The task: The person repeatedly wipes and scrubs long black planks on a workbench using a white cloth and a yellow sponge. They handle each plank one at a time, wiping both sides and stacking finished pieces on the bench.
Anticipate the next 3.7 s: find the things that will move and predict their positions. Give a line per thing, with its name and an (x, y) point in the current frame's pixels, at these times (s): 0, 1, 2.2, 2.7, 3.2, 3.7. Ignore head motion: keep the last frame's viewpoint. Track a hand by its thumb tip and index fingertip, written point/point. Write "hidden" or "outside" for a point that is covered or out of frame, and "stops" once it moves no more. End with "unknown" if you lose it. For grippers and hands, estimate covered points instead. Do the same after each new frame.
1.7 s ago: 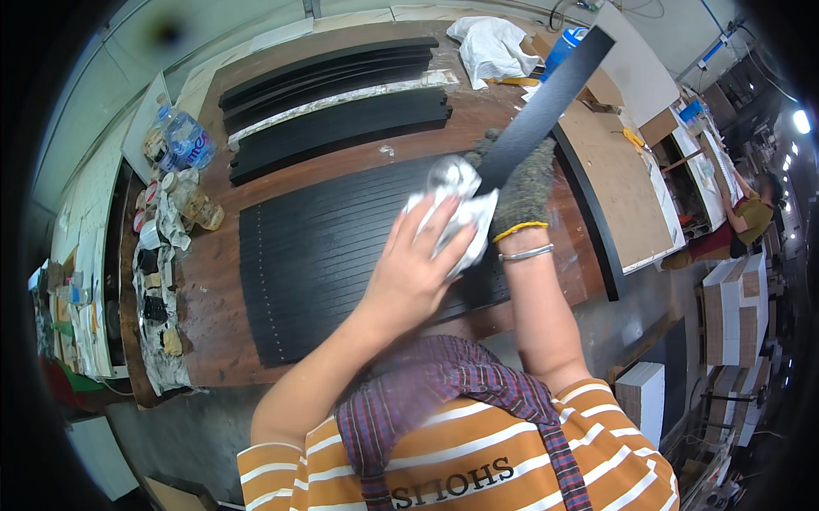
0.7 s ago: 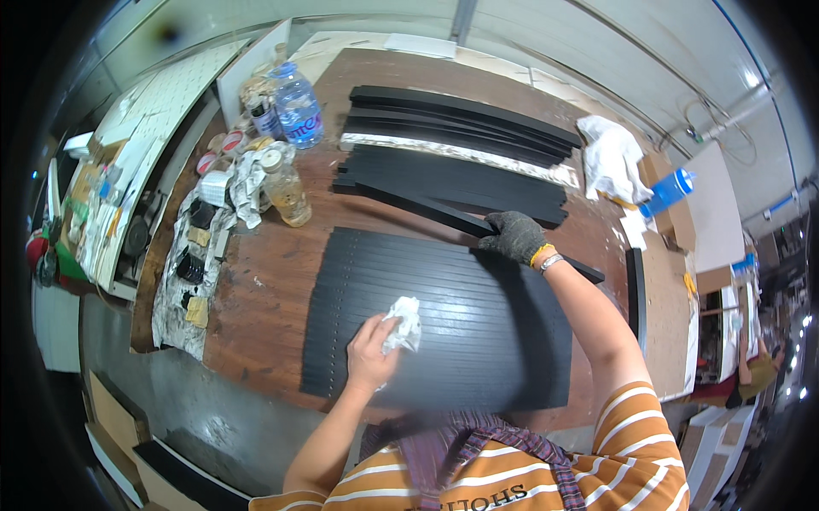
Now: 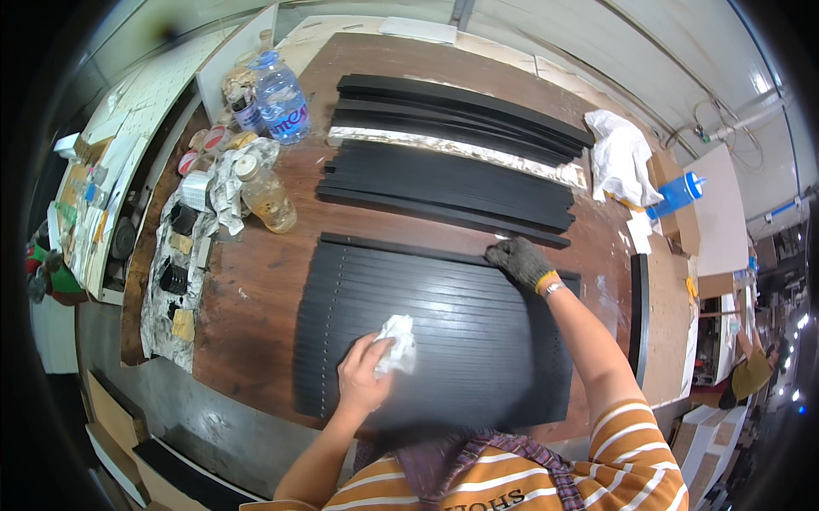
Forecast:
white cloth: (397, 345) (335, 244) (494, 378) (529, 368) (487, 386) (462, 384)
long black plank: (450, 254) (497, 367) (561, 375) (566, 379) (551, 382) (553, 362)
left hand: (389, 366)/(388, 339) (327, 251)/(324, 226) (493, 427)/(506, 401) (547, 412)/(546, 392) (496, 414)/(503, 405) (476, 409)/(484, 400)
right hand: (484, 259)/(487, 257) (538, 426)/(554, 399) (682, 328)/(647, 324) (680, 326)/(648, 320) (688, 320)/(661, 307) (630, 315)/(602, 315)

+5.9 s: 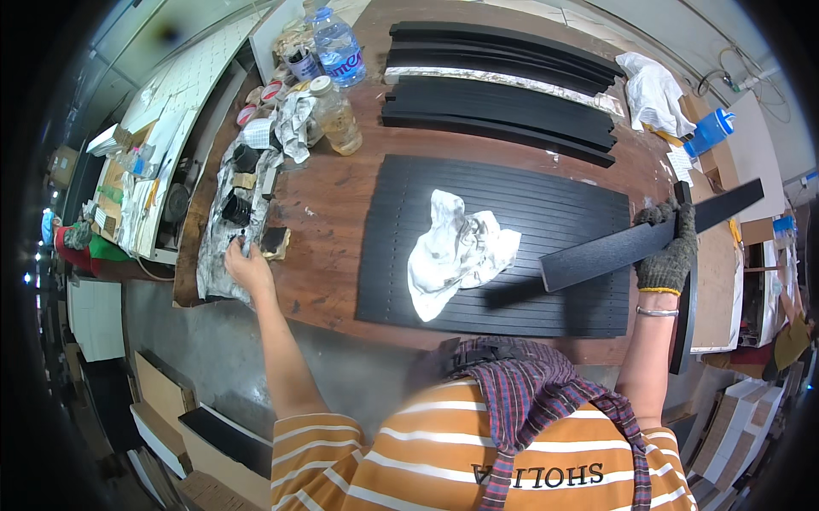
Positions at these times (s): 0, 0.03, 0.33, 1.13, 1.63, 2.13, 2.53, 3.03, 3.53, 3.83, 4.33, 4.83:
white cloth: (458, 252) (458, 252) (458, 252) (458, 252) (458, 252) (458, 252) (467, 249) (593, 295) (564, 177) (393, 198) (428, 252) (425, 252)
yellow sponge: (275, 241) (275, 241) (272, 245) (591, 249) (569, 263) (240, 250) (243, 258) stops
long black plank: (650, 238) (652, 238) (641, 237) (663, 252) (641, 247) (678, 236) (670, 225) (683, 235) (551, 251) (553, 206) (500, 134) hidden
left hand: (254, 240)/(242, 236) (252, 244)/(240, 240) (280, 251)/(254, 249) (523, 281)/(514, 224) (511, 297)/(515, 268) (247, 256)/(230, 250) (449, 277)/(452, 235) (556, 304)/(580, 289) (549, 188)/(544, 147) (379, 207)/(372, 192) (418, 269)/(410, 248) (416, 268)/(408, 251)
right hand: (688, 202)/(671, 200) (690, 205)/(673, 203) (676, 201)/(661, 202) (714, 231)/(698, 230) (709, 226)/(693, 224) (707, 210)/(693, 200) (702, 207)/(683, 178) (700, 236)/(695, 194) (557, 307)/(547, 300) (577, 240)/(589, 230) (514, 153)/(520, 145) (544, 172)/(550, 169)

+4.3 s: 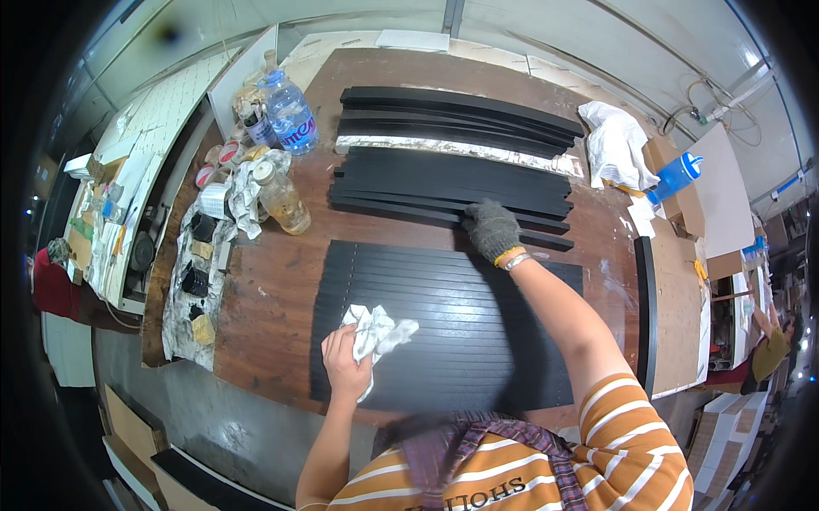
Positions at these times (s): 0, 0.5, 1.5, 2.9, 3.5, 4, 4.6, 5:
white cloth: (376, 335) (382, 334) (536, 362) (520, 364) (392, 413) (518, 380) (401, 344) (401, 344)
yellow sponge: (202, 330) (202, 330) (202, 330) (202, 330) (202, 330) (202, 330) (207, 321) (257, 290)
long black plank: (457, 253) (455, 249) (517, 357) (514, 304) (565, 345) (571, 340) (453, 367) (454, 374)
left hand: (368, 351)/(358, 332) (365, 349)/(357, 335) (506, 349)/(518, 327) (542, 329)/(537, 297) (395, 411)/(401, 399) (535, 385)/(510, 364) (216, 321)/(193, 315) (255, 310)/(240, 277)
right hand: (464, 229)/(471, 219) (496, 246)/(503, 239) (535, 401)/(553, 377) (496, 379)/(523, 354) (700, 245)/(674, 243) (618, 256)/(608, 260) (492, 421)/(500, 397) (494, 430)/(502, 408)

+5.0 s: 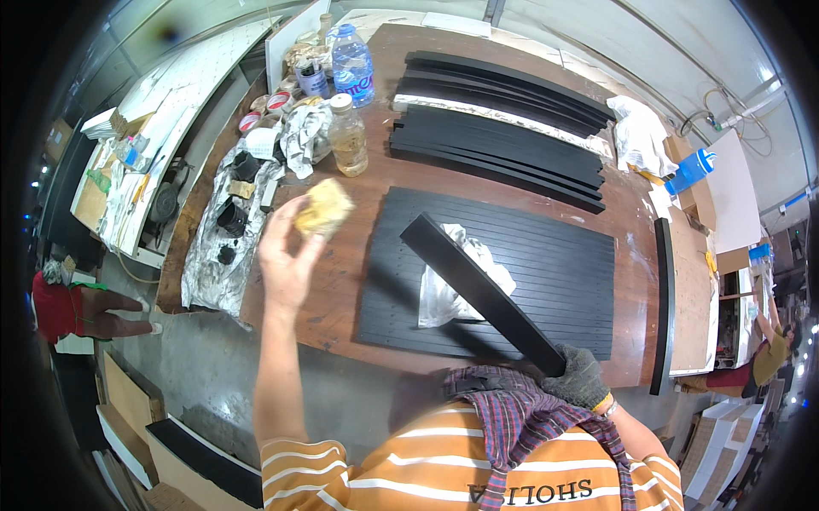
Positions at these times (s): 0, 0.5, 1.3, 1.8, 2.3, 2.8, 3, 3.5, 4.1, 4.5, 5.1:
white cloth: (461, 278) (461, 278) (461, 278) (461, 278) (461, 278) (483, 269) (480, 278) (454, 266) (425, 191) (530, 241) (618, 240)
yellow sponge: (324, 210) (420, 201) (382, 215) (386, 219) (231, 268) stops
long black plank: (505, 317) (522, 321) (557, 293) (536, 310) (517, 229) (494, 178) (496, 175) (496, 175) hidden hidden hidden
long black plank: hidden hidden hidden hidden hidden (500, 216) (500, 216) (506, 211) (548, 304) (566, 309) (602, 226)
left hand: (312, 235)/(301, 200) (391, 232)/(394, 191) (364, 238)/(359, 206) (373, 245)/(365, 211) (235, 277)/(217, 268) (502, 304)/(496, 270) (494, 307)/(492, 279) (439, 268)/(435, 244) (401, 202)/(415, 184) (512, 247)/(528, 222) (599, 255)/(607, 230)
right hand: (541, 376)/(548, 355) (550, 380)/(558, 362) (564, 368)/(577, 329) (561, 373)/(546, 365) (569, 264)/(573, 242) (518, 192)/(522, 184) (529, 223)/(535, 217) (537, 217)/(542, 212) (588, 361)/(595, 334) (579, 368)/(591, 352) (670, 237)/(662, 214)

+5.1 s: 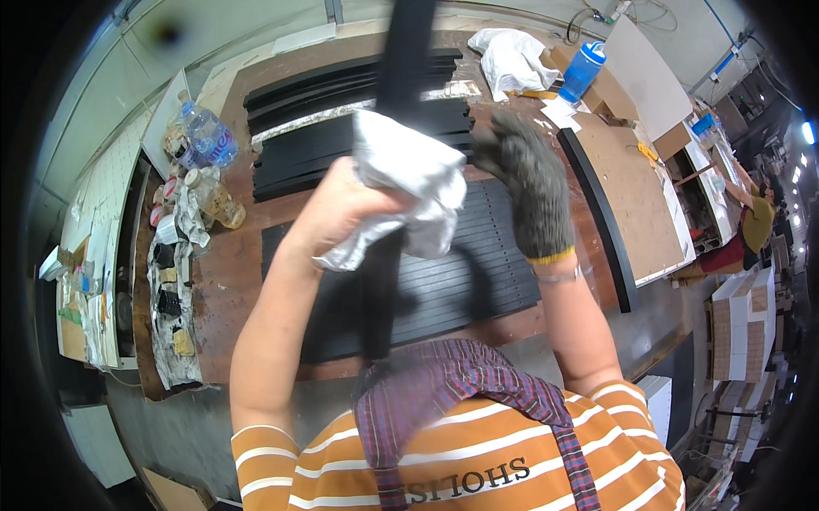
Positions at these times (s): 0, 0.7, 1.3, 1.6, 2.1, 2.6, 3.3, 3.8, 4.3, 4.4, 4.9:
white cloth: (407, 185) (452, 257) (438, 312) (469, 232) (268, 254) (304, 285) (276, 269) (248, 224) (264, 193) (265, 211) (405, 188)
long black plank: (394, 179) (470, 203) (531, 174) (434, 219) (426, 251) (364, 176) (363, 170) (363, 170) hidden hidden hidden
long black plank: hidden hidden hidden hidden hidden (380, 209) (384, 199) (440, 260) (416, 255) (415, 235) (403, 177)
left hand: (401, 211)/(414, 178) (449, 283)/(450, 261) (428, 322)/(422, 306) (435, 261)/(446, 238) (272, 266)/(268, 264) (309, 300)/(295, 288) (289, 280)/(252, 263) (254, 223)/(254, 204) (274, 199)/(275, 188) (282, 202)/(284, 194) (417, 219)/(423, 180)
right hand: (492, 147)/(483, 125) (533, 108)/(505, 123) (516, 148)/(524, 141) (466, 279)/(459, 247) (471, 283)/(471, 274) (389, 177)/(388, 172) (409, 193)/(423, 182) (504, 295)/(511, 270) (475, 310)/(494, 280) (459, 299)/(480, 268) (441, 145)/(422, 100)

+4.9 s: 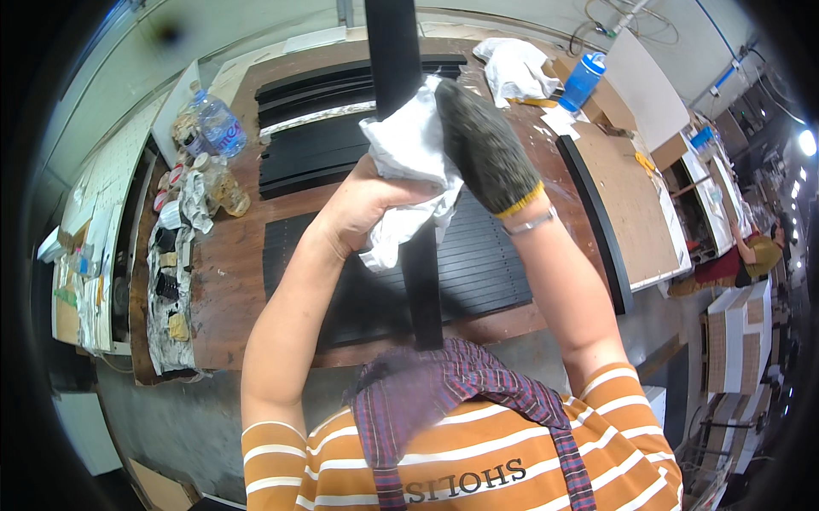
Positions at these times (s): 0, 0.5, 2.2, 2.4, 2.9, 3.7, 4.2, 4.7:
white cloth: (409, 172) (444, 299) (324, 306) (297, 284) (322, 217) (427, 264) (450, 232) (446, 299)
long black plank: (407, 166) (473, 182) (374, 179) (374, 179) (374, 179) hidden hidden hidden
long black plank: hidden (381, 204) (381, 204) (381, 202) (420, 240) (450, 199) (459, 206) (480, 218)
left hand: (420, 202)/(426, 168) (456, 318)/(458, 305) (337, 312)/(331, 301) (304, 290)/(292, 273) (332, 228)/(336, 208) (408, 295)/(418, 277) (427, 246)/(432, 233) (426, 311)/(416, 294)
right hand: (445, 133)/(429, 92) (455, 160)/(451, 166) (404, 198)/(413, 188) (416, 192)/(424, 189) (477, 273)/(482, 248) (492, 122)/(464, 131) (511, 127)/(485, 139) (504, 143)/(501, 152)

